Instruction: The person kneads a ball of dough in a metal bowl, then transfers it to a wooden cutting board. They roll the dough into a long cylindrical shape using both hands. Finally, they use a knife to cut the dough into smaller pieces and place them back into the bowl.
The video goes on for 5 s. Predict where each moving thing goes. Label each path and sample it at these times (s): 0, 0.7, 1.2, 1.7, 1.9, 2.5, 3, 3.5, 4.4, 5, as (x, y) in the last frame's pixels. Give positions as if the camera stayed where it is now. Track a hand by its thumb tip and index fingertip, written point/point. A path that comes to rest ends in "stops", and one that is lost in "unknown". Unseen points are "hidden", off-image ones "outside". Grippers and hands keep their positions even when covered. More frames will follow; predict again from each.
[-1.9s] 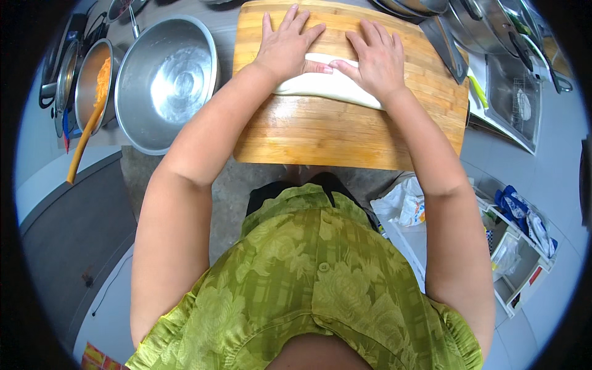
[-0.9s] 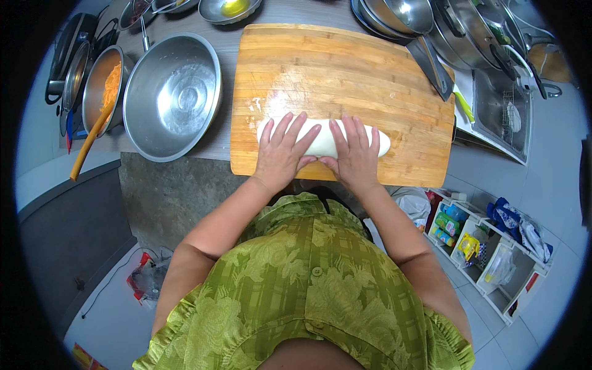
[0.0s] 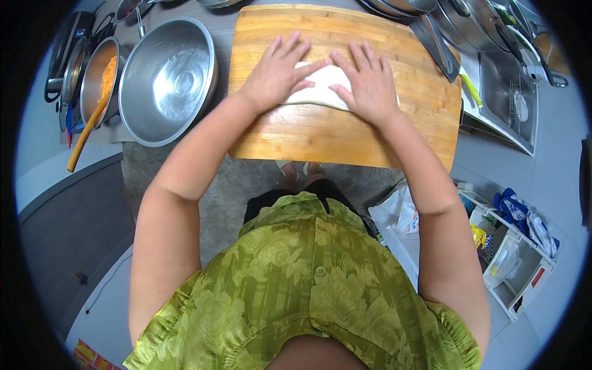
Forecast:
white dough log: (324, 87) (320, 126) (319, 84) (322, 92) (322, 112) (320, 121) (321, 87) (322, 97) (323, 114) (324, 73)
left hand: (310, 82)/(327, 61) (309, 144)/(313, 107) (320, 81)/(308, 35) (313, 96)/(324, 63) (302, 124)/(321, 106) (311, 141)/(316, 99) (317, 88)/(315, 44) (306, 99)/(322, 76) (312, 134)/(316, 95) (317, 69)/(314, 30)
right hand: (330, 86)/(336, 53) (298, 143)/(316, 106) (317, 70)/(338, 43) (316, 91)/(328, 56) (320, 141)/(325, 105) (305, 141)/(322, 97) (325, 77)/(342, 48) (318, 104)/(324, 68) (312, 137)/(327, 93) (325, 71)/(339, 34)

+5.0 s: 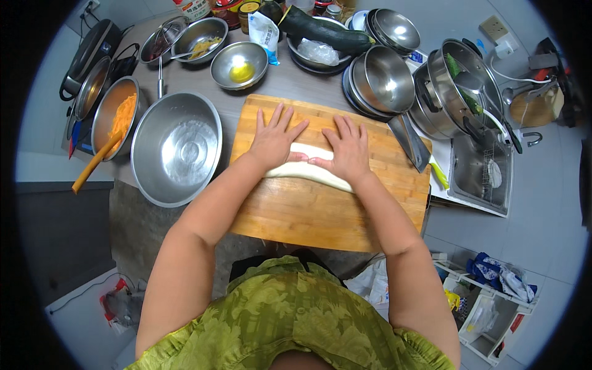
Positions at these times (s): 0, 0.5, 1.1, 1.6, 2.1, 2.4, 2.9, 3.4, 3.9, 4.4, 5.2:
white dough log: (310, 164) (307, 191) (306, 210) (307, 170) (309, 183) (307, 206) (308, 206) (312, 177) (317, 172) (310, 208) (310, 175)
left hand: (304, 159)/(306, 122) (288, 196)/(309, 187) (288, 225)/(296, 196) (299, 168)/(299, 129) (295, 181)/(309, 162) (273, 220)/(296, 211) (299, 229)/(306, 200) (305, 181)/(305, 141) (307, 174)/(315, 142) (277, 225)/(300, 217) (300, 177)/(296, 138)
right hand: (311, 162)/(327, 129) (306, 215)/(311, 183) (289, 227)/(298, 197) (310, 169)/(329, 138) (308, 185)/(317, 154) (307, 236)/(307, 211) (302, 224)/(312, 195) (320, 175)/(341, 147) (326, 164)/(336, 137) (322, 245)/(327, 221) (308, 179)/(327, 147)

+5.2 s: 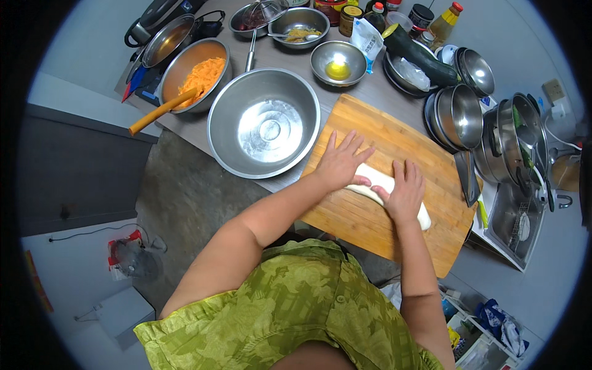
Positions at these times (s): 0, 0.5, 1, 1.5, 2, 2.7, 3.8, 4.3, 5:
white dough log: (377, 185) (382, 178) (367, 214) (369, 207) (368, 215) (367, 217) (363, 221) stops
left hand: (368, 185)/(373, 148) (376, 171)/(386, 143) (327, 218)/(351, 213) (356, 215)/(372, 189) (342, 230)/(359, 211) (356, 225)/(364, 193) (343, 234)/(359, 217) (346, 236)/(359, 216) (341, 238)/(355, 225)
right hand: (374, 188)/(398, 164) (387, 169)/(404, 145) (349, 251)/(364, 226) (360, 218)/(385, 189) (365, 238)/(385, 212) (372, 222)/(387, 208) (391, 217)/(391, 216) (365, 226)/(373, 217) (383, 232)/(383, 233)

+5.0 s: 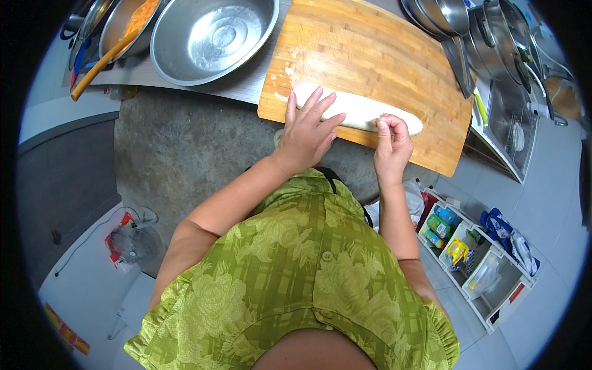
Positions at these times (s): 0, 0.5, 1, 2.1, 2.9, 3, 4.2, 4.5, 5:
left hand: (330, 136)/(344, 116) (329, 140)/(339, 125) (329, 150)/(340, 139) (341, 187)/(343, 183) (359, 208)/(359, 203) (352, 205)/(352, 202) (340, 130)/(353, 95) (324, 136)/(344, 111) (335, 145)/(348, 113)
right hand: (379, 121)/(379, 122) (401, 136)/(395, 135) (416, 167)/(403, 157) (434, 200)/(403, 195) (410, 209)/(376, 208) (410, 211)/(377, 207) (374, 130)/(400, 102) (378, 143)/(397, 123) (332, 146)/(354, 115)

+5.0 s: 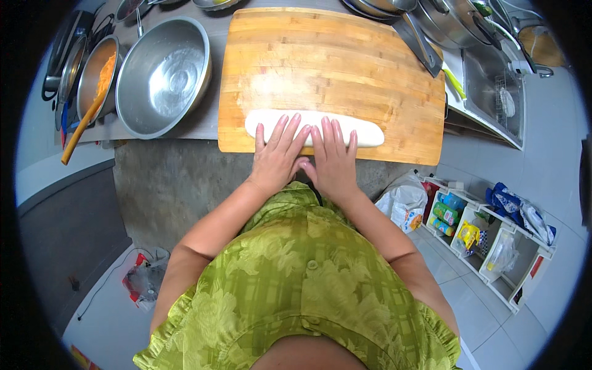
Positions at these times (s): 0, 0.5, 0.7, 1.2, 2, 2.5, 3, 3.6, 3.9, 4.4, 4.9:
white dough log: (314, 129) (316, 100) (315, 83) (316, 116) (322, 78) (319, 115) (321, 100) (320, 75) (321, 106) (319, 95) (322, 78)
left hand: (304, 160)/(307, 127) (312, 100)/(303, 66) (307, 56)/(291, 27) (294, 132)/(307, 103) (303, 56)/(290, 23) (281, 138)/(296, 114) (301, 100)/(285, 64) (315, 43)/(304, 19) (306, 116)/(310, 84) (305, 89)/(292, 55) (301, 69)/(296, 43)
right hand: (300, 163)/(313, 128) (316, 105)/(334, 73) (327, 63)/(346, 41) (328, 145)/(333, 110) (345, 65)/(355, 43) (346, 157)/(353, 122) (349, 111)/(366, 80) (311, 37)/(324, 17) (313, 133)/(316, 93) (322, 106)/(338, 71) (337, 74)/(349, 46)

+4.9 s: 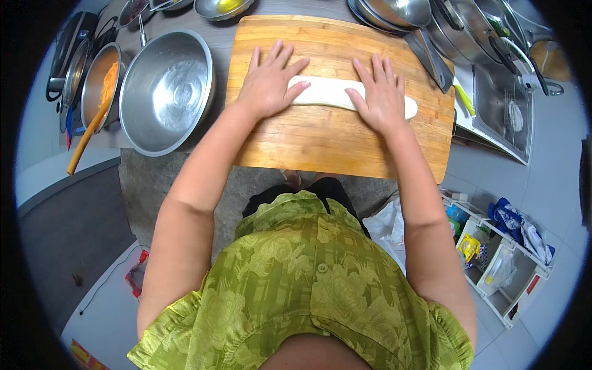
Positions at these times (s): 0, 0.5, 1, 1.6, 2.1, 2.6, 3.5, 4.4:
white dough log: (329, 92) (326, 125) (330, 123) stops
left hand: (307, 84)/(303, 56) (296, 153)/(293, 116) (247, 155)/(249, 137) (206, 147)/(227, 129) (233, 112)/(260, 102) (207, 185)/(221, 167) (234, 158)/(249, 146) (233, 170)/(245, 158)
right hand: (345, 90)/(358, 61) (348, 156)/(367, 116) (220, 11)/outside outside (279, 2)/(276, 1) (214, 19)/(240, 8) (377, 155)/(394, 123) (290, 155)/(304, 117)

